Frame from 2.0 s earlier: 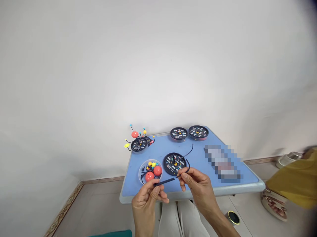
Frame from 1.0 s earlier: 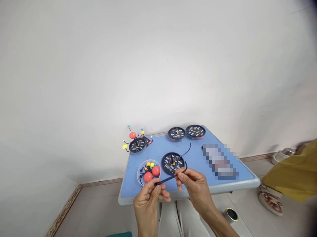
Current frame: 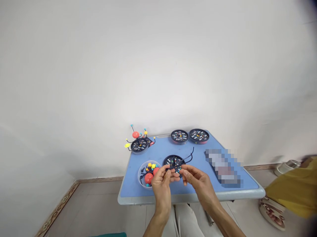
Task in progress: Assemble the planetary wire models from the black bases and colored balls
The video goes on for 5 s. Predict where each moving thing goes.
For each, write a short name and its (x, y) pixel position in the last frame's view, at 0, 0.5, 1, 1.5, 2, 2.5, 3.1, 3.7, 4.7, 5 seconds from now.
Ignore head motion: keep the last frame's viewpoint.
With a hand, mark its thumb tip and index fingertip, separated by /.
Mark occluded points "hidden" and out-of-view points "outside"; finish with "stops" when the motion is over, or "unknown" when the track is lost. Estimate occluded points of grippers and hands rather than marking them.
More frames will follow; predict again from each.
straight black rod with ring end: (173, 170) (171, 156) (170, 155) (173, 153) (172, 153) (172, 154) (173, 152) (173, 153) (172, 152) (172, 150)
bent black wire: (190, 160) (183, 153) (177, 147) (172, 143) (170, 144) (170, 144) (170, 143) (171, 144) (167, 143) (169, 142)
left hand: (171, 167)/(170, 166) (172, 155)/(171, 154) (171, 157)/(171, 154) (173, 158)/(175, 156) (173, 159)/(174, 158) (173, 159)/(174, 158) (174, 158)/(175, 157) (174, 159)/(176, 160) (174, 158)/(173, 154) (173, 158)/(173, 154)
right hand: (184, 170)/(181, 170) (178, 153)/(178, 158) (173, 148)/(175, 152) (174, 151)/(180, 159) (172, 153)/(174, 159) (173, 154)/(175, 159) (173, 153)/(175, 156) (174, 155)/(177, 158) (174, 153)/(175, 155) (173, 153)/(175, 155)

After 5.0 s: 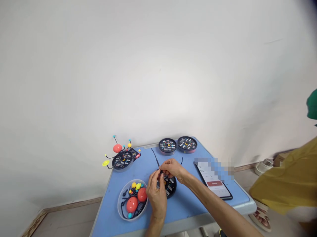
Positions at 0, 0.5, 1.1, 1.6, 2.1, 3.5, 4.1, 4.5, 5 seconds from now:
straight black rod with ring end: (159, 166) (160, 167) (160, 167) (160, 169) (161, 173) stops
bent black wire: (155, 156) (156, 157) (156, 156) (156, 161) (158, 163) stops
straight black rod with ring end: hidden hidden hidden hidden hidden (135, 174) (132, 179) (128, 183) (127, 191)
left hand: (161, 175)/(160, 170) (162, 175)/(161, 170) (162, 174)/(162, 172) (163, 179)/(164, 180) (158, 190)/(159, 180) (135, 204)/(138, 208) (126, 188)/(126, 182) (126, 187)/(127, 181) (128, 195)/(130, 189)
right hand: (160, 168)/(163, 171) (161, 169)/(163, 172) (160, 169)/(163, 171) (163, 173)/(162, 175) (165, 164)/(166, 168) (139, 177)/(140, 181) (132, 182)/(135, 187) (129, 186)/(132, 191) (130, 192)/(132, 200)

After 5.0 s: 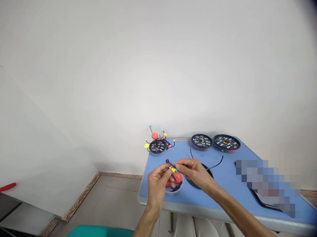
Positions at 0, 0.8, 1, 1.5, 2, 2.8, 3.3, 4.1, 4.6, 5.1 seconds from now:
straight black rod with ring end: (171, 165) (173, 165) (168, 162) (181, 177) (187, 180) (187, 180) (189, 181) (192, 183) (196, 184) (209, 189)
bent black wire: (167, 161) (171, 160) (178, 170) (208, 179) (215, 182) (214, 181) (216, 181) (218, 183) (221, 176) (217, 180)
left hand: (173, 168)/(172, 165) (176, 165)/(175, 163) (168, 162)/(168, 161) (177, 174)/(173, 168) (182, 180)/(179, 176) (183, 180)/(181, 177) (184, 181)/(181, 177) (188, 181)/(186, 181) (192, 178)/(190, 177) (214, 176)/(213, 177)
right hand: (175, 165)/(175, 173) (179, 168)/(176, 173) (185, 171)/(182, 177) (202, 178)/(200, 180) (206, 182)/(202, 182) (205, 181)/(202, 182) (208, 180)/(204, 182) (209, 181)/(206, 187) (214, 176)/(210, 183) (217, 185)/(216, 196)

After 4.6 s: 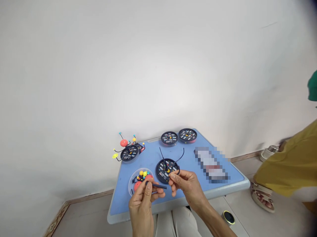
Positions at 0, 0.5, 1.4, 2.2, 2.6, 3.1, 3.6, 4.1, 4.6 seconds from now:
straight black rod with ring end: (158, 186) (169, 186) (169, 173) (162, 174) (162, 178) (161, 178) (161, 178) (161, 178) (167, 181)
bent black wire: (177, 171) (173, 176) (179, 158) (184, 166) (183, 172) (182, 174) (180, 175) (178, 176) (180, 178)
left hand: (153, 182)/(154, 180) (172, 173)/(173, 174) (167, 165)/(166, 163) (156, 172)/(154, 167) (157, 178)/(155, 171) (155, 179)/(154, 173) (155, 178)/(154, 173) (156, 178)/(155, 173) (163, 178)/(162, 174)
right hand: (171, 173)/(170, 180) (172, 181)/(174, 191) (174, 162)/(171, 167) (178, 171)/(177, 179) (179, 176)/(177, 183) (180, 178)/(177, 183) (180, 177)/(176, 183) (177, 176)/(176, 188) (176, 180)/(176, 186)

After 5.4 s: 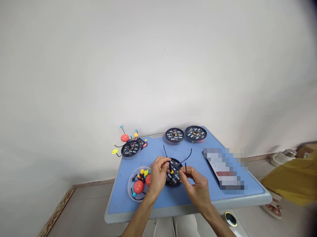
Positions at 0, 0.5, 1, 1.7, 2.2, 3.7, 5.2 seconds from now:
bent black wire: (185, 170) (185, 173) (184, 180) (188, 175) stops
bent black wire: hidden hidden hidden hidden hidden (159, 183) (188, 194)
right hand: (181, 171)/(181, 175) (182, 173)/(183, 179) (183, 177)/(182, 181) (160, 185)/(159, 186) (147, 171)/(146, 175) (158, 170)/(158, 167) (190, 197)/(180, 183)

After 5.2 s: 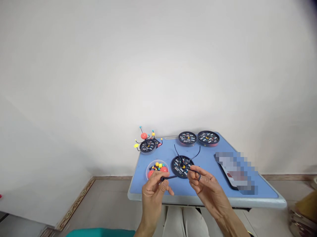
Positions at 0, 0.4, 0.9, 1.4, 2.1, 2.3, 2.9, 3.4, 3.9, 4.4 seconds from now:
straight black rod with ring end: (169, 178) (163, 175) (170, 176) (175, 184) (171, 185) (172, 184) (178, 185) (181, 167) (181, 162) (174, 161)
bent black wire: (197, 174) (196, 168) (198, 169) (203, 179) (196, 181) (196, 181) (197, 189) (192, 176) (184, 169) (167, 165)
left hand: (167, 179)/(170, 175) (160, 178)/(161, 173) (165, 181)/(164, 174) (167, 185)/(170, 181) (162, 184)/(165, 181) (164, 183)/(167, 182) (170, 180)/(174, 179) (177, 163)/(177, 160) (179, 162)/(180, 156) (176, 161)/(177, 160)
right hand: (198, 175)/(191, 168) (194, 170)/(191, 172) (195, 171)/(191, 172) (199, 179)/(197, 182) (193, 181)/(190, 184) (192, 182)/(189, 184) (191, 188)/(188, 191) (188, 173)/(184, 169) (183, 166)/(179, 164) (184, 162)/(179, 157)

